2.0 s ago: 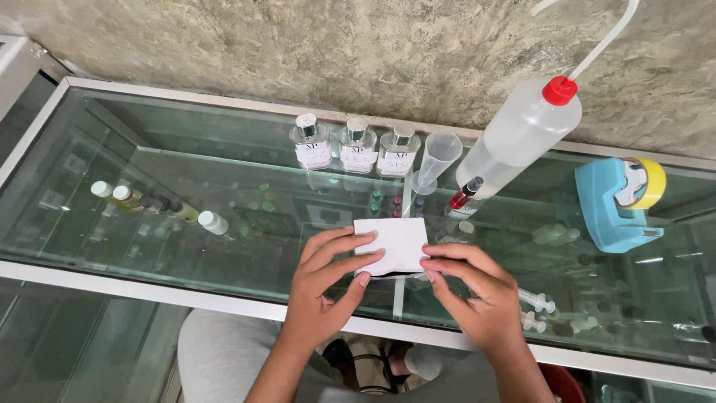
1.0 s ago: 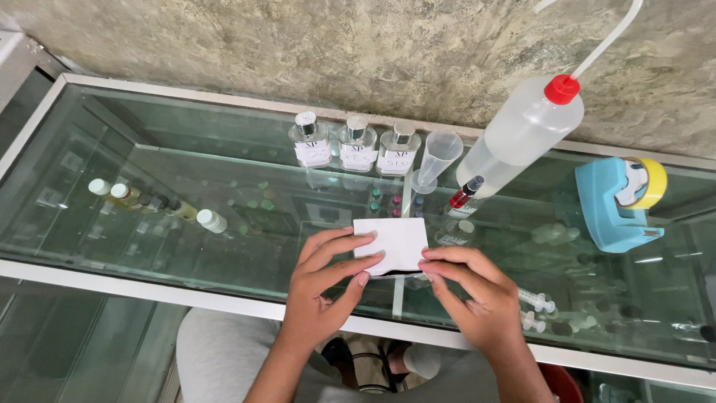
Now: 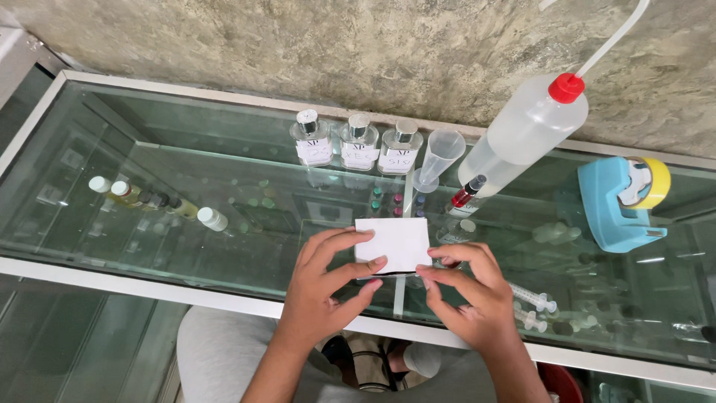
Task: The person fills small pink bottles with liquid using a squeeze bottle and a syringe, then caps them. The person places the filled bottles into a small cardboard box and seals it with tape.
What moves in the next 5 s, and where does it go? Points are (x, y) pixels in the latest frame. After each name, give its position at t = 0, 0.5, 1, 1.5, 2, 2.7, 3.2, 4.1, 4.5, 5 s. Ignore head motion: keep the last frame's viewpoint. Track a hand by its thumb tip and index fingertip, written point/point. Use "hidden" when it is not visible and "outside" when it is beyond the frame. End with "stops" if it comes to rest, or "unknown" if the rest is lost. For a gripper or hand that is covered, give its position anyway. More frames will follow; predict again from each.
blue tape dispenser with yellow roll: (619, 203) (619, 203) (619, 203) (619, 203) (619, 203) (594, 208) (545, 223) (531, 226) (538, 228) (540, 229)
left hand: (379, 280)/(384, 264) (389, 271)/(395, 264) (391, 270)/(390, 267) (394, 270)/(392, 259) (392, 267)/(397, 252) (391, 266)/(395, 251) (390, 265)/(389, 246) (445, 323)/(438, 294) (551, 286)/(566, 248) (546, 283)/(568, 244)
right hand: (428, 273)/(420, 271) (407, 268)/(405, 271) (401, 271)/(399, 260) (479, 276)/(480, 272) (635, 222)/(687, 211) (584, 237)/(613, 238) (533, 259)/(563, 256) (554, 247)/(543, 256) (558, 262)/(554, 256) (571, 252)/(564, 244)

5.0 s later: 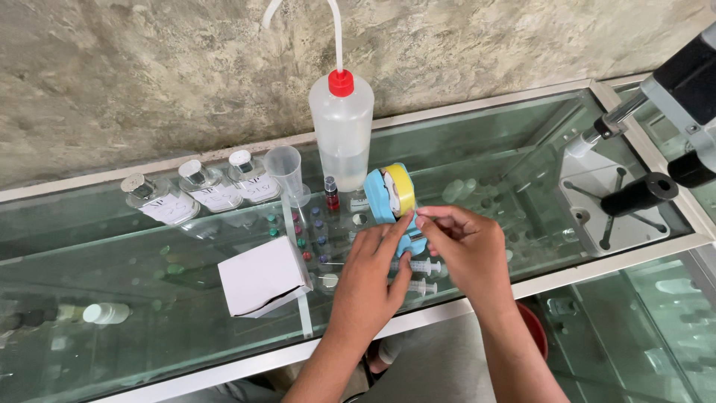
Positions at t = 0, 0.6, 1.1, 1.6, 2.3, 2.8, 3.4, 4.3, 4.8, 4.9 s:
strip of clear tape: hidden hidden (414, 233) (416, 238) (422, 247) (370, 286) (303, 323) (279, 313) (267, 305) (265, 305)
left hand: (407, 255)/(411, 214) (408, 251)/(406, 224) (405, 248)/(412, 219) (405, 251)/(412, 222) (407, 249)/(408, 221) (364, 290)/(366, 286) (292, 330)/(296, 328) (282, 330)/(276, 313) (259, 310)/(249, 292) (261, 309)/(252, 293)
right hand: (420, 219)/(415, 213) (423, 223)/(416, 215) (422, 242)/(449, 248) (420, 246)/(443, 263) (422, 250)/(441, 259) (380, 286)/(390, 281) (317, 327)/(310, 316) (286, 312)/(284, 304) (275, 304)/(286, 298) (273, 305)/(284, 297)

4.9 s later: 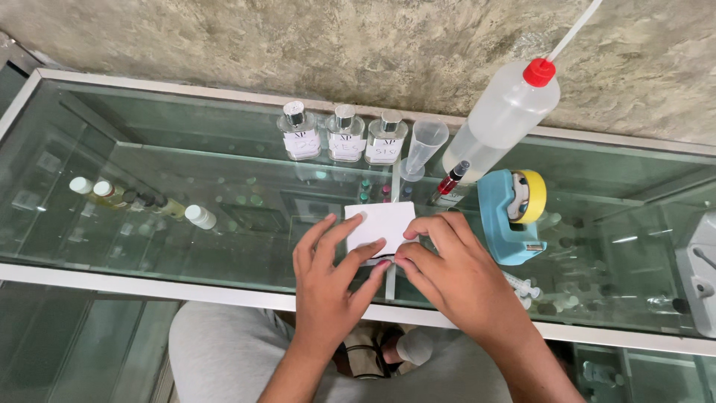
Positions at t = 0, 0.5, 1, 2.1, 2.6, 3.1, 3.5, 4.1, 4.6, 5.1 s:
left hand: (384, 261)/(382, 243) (385, 257)/(379, 248) (383, 258)/(379, 251) (360, 223)/(357, 186) (360, 220)/(362, 181) (346, 222)/(368, 201) (347, 228)/(359, 204) (345, 231)/(361, 205) (346, 234)/(361, 207) (338, 228)/(353, 215)
right hand: (401, 261)/(409, 258) (395, 254)/(412, 253) (398, 257)/(417, 236) (407, 232)/(415, 196) (411, 227)/(414, 191) (425, 230)/(419, 198) (427, 250)/(425, 218) (426, 252)/(426, 219) (419, 259)/(426, 221) (431, 258)/(424, 247)

